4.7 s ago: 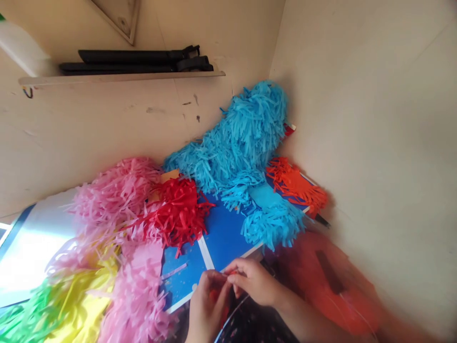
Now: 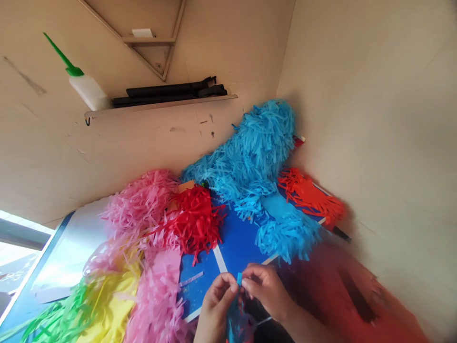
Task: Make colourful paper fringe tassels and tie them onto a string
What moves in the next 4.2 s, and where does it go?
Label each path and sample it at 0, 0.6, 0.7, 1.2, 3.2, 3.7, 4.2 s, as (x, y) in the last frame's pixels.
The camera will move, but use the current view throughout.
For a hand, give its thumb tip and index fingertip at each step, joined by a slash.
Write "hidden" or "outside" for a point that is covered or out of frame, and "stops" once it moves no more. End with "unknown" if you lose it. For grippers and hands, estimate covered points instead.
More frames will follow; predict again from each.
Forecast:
white string: (263, 321) (240, 280) (240, 279) (245, 287) (265, 184) (280, 206) (280, 206)
blue paper tassel: (238, 314) (232, 313) (233, 313) (236, 312) (241, 297) stops
left hand: (237, 283)/(236, 289) (232, 277)/(235, 289) (232, 276)/(235, 287) (238, 282)/(238, 288) (213, 204)/(209, 203) (203, 210)/(200, 211) (206, 211)/(203, 211)
right hand: (240, 278)/(242, 287) (241, 271)/(242, 280) (240, 273)/(242, 284) (244, 299)/(234, 268) (256, 193)/(254, 191) (213, 209)/(209, 207) (211, 212)/(208, 212)

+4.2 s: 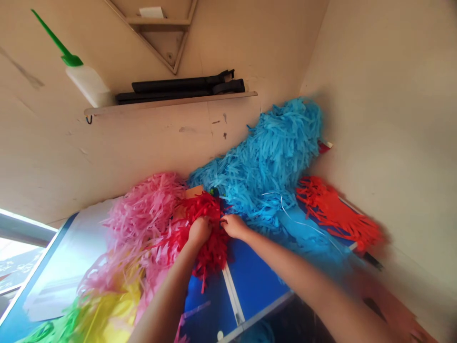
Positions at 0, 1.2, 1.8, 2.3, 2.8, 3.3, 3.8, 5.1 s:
red paper tassel: (213, 228) (214, 230) (212, 229) (209, 229) (204, 212) (200, 181) (235, 278) (233, 299)
left hand: (216, 222)/(212, 222) (219, 229)/(213, 229) (216, 225)/(213, 228) (209, 217)/(207, 220) (199, 207)/(198, 211) (188, 199)/(186, 199) (231, 307)/(239, 300) (213, 340)/(217, 306)
right hand: (222, 224)/(218, 223) (224, 226)/(217, 225) (225, 224)/(218, 223) (219, 228)/(213, 222) (206, 222)/(204, 223) (191, 215)/(189, 223) (311, 232)/(304, 221) (256, 314)/(252, 313)

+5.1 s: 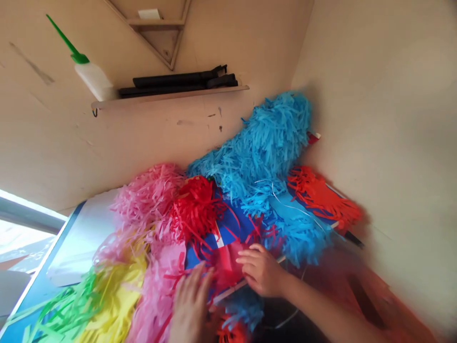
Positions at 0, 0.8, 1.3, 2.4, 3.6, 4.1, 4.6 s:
red paper tassel: (226, 264) (230, 262) (230, 260) (227, 257) stops
left hand: (209, 294)/(212, 268) (217, 261)/(217, 264) (218, 258)/(216, 264) (221, 264)/(227, 264) (222, 262)/(228, 259) (222, 260)/(225, 263) (214, 259)/(214, 263)
right hand: (246, 275)/(242, 275) (237, 251)/(240, 253) (237, 249)/(241, 252) (238, 262)/(236, 257) (236, 255)/(238, 256) (232, 250)/(234, 252) (240, 248)/(243, 247)

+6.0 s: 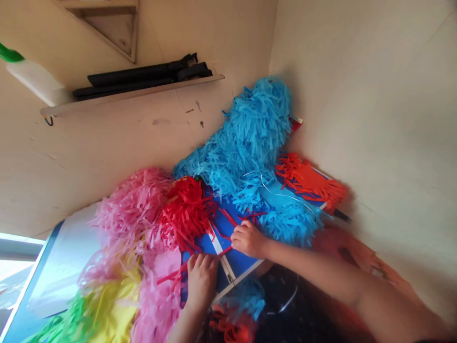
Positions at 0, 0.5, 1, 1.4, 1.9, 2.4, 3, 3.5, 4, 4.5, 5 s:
red paper tassel: (224, 252) (225, 253) (227, 251) (222, 251) (233, 287) (229, 299) (200, 294) (205, 309) (217, 287) (220, 288) (223, 285)
left hand: (214, 263)/(220, 258) (210, 260)/(212, 264) (217, 262)/(226, 255) (217, 258)/(223, 255) (222, 280)/(231, 277) (222, 280)/(228, 278) (174, 280)/(181, 281) (191, 280)/(194, 277) (221, 275)/(224, 273) (223, 282)/(227, 280) (231, 280)/(228, 281)
right hand: (231, 244)/(233, 246) (237, 242)/(239, 242) (236, 241)/(238, 242) (224, 251)/(228, 253) (230, 283)/(233, 280) (223, 275)/(224, 268) (223, 217)/(219, 220) (224, 218)/(220, 218) (225, 268)/(224, 265) (227, 277)/(226, 276) (235, 270)/(234, 274)

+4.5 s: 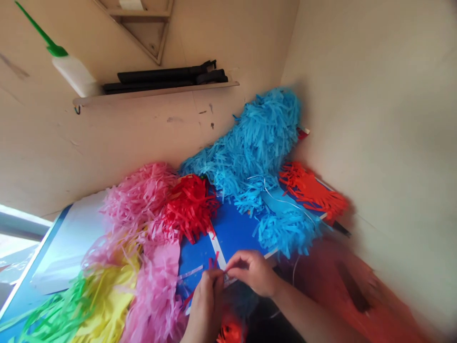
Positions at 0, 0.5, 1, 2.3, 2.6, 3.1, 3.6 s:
white string: (283, 200) (283, 200) (283, 200) (274, 179) (286, 247) (284, 247) (283, 254)
red paper tassel: (217, 282) (220, 280) (229, 289) (227, 288) (229, 298) stops
right hand: (224, 272)/(224, 272) (233, 266)/(232, 270) (232, 264)/(230, 271) (263, 175)/(260, 177) (235, 265)/(243, 282) (237, 274)/(233, 280) (234, 270)/(233, 280)

